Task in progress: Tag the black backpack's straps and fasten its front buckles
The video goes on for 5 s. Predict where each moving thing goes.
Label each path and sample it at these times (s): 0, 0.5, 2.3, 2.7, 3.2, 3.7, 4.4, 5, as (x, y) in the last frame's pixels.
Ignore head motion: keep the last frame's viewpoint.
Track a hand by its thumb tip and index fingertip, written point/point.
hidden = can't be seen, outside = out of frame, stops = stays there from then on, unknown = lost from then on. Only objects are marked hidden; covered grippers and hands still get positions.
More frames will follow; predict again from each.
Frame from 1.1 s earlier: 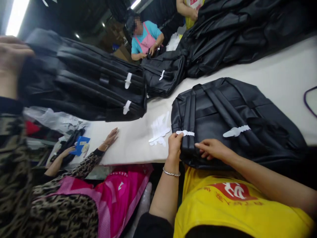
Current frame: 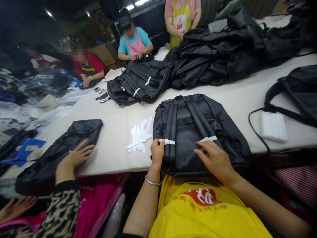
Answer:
black backpack: (196, 136) (194, 134) (197, 140) (177, 124) (207, 140) (223, 149) (199, 145) (197, 146)
left hand: (164, 141)/(163, 144) (198, 142)/(196, 142) (158, 134)/(157, 131) (167, 56)/(161, 64) unknown
right hand: (195, 150)/(196, 144) (220, 143)/(219, 144) (232, 141)/(234, 137) (228, 140)/(219, 133) unknown

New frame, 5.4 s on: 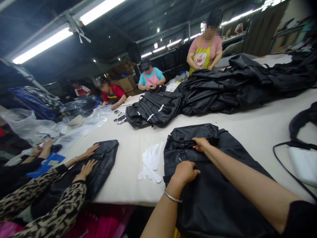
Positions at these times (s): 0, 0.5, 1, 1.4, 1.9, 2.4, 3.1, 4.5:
black backpack: (213, 178) (212, 184) (210, 177) (213, 186) (209, 184) (212, 171) (226, 185) (225, 186)
left hand: (200, 172)/(197, 169) (192, 147)/(197, 153) (202, 147)/(206, 147) (201, 162)/(207, 158) (203, 143)/(208, 146) (200, 149)/(211, 157) (212, 174)/(224, 186) (208, 144)/(212, 145)
right hand: (193, 139)/(194, 142) (201, 151)/(202, 150) (199, 156)/(202, 162) (216, 163)/(221, 166) (204, 172)/(209, 176) (213, 173)/(210, 169) (219, 194)/(221, 202) (260, 219)/(252, 212)

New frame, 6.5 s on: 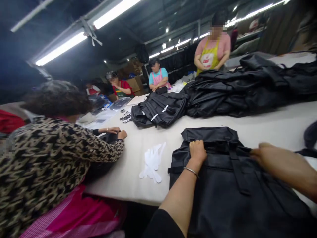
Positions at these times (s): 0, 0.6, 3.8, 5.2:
black backpack: (228, 185) (218, 175) (220, 183) (225, 184)
left hand: (206, 150)/(207, 146) (203, 147)/(206, 148) (212, 154)/(209, 148) (224, 141)/(217, 142)
right hand: (248, 155)/(254, 160) (205, 146)/(201, 145) unknown

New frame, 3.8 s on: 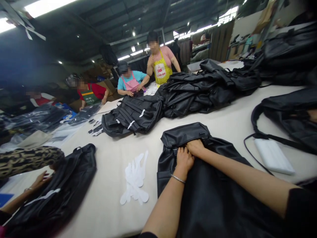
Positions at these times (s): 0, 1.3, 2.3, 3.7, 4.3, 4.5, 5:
black backpack: (208, 185) (212, 184) (209, 181) (200, 174) (198, 170) (198, 171) (201, 174)
left hand: (196, 156)/(192, 150) (203, 140)/(197, 142) (202, 150)/(199, 147) (165, 162)/(164, 162) (169, 155)/(165, 152) (168, 153)/(169, 155) (169, 148)/(167, 149)

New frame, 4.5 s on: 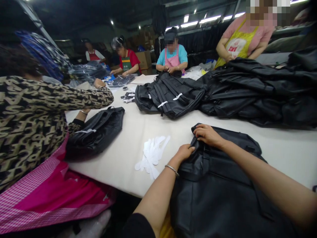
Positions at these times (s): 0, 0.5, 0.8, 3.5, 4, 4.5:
black backpack: (228, 184) (228, 188) (230, 196) (236, 203) (237, 207) (236, 208)
left hand: (195, 148)/(194, 150) (195, 143)/(192, 143) (196, 135)/(195, 137) (217, 155)/(217, 150) (259, 156)/(252, 156) (251, 154)/(242, 152)
right hand: (198, 139)/(197, 139) (218, 156)/(217, 149) (218, 165)/(217, 157) (266, 177)/(269, 172) (259, 189)/(262, 195) (274, 215)/(291, 235)

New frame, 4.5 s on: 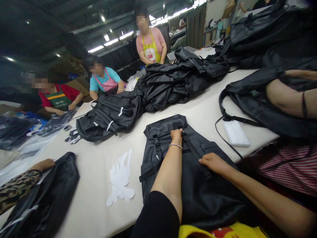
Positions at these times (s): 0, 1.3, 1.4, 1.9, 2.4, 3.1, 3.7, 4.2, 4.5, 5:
black backpack: (188, 172) (188, 171) (186, 172) (192, 173) (190, 169) (191, 171) (181, 163) (172, 158) (187, 171) (176, 159)
left hand: (183, 128)/(180, 130) (155, 149)/(154, 148) (159, 148)/(156, 147) (159, 144)/(156, 149) (157, 144)/(156, 149) (155, 145)/(157, 148) (155, 145)/(158, 149) (156, 146)/(158, 148) (154, 144)/(157, 147) (155, 142)/(156, 144)
right hand: (200, 161)/(208, 166) (160, 160)/(164, 164) (160, 159)/(164, 162) (159, 156)/(162, 157) (159, 149)/(161, 148) stops

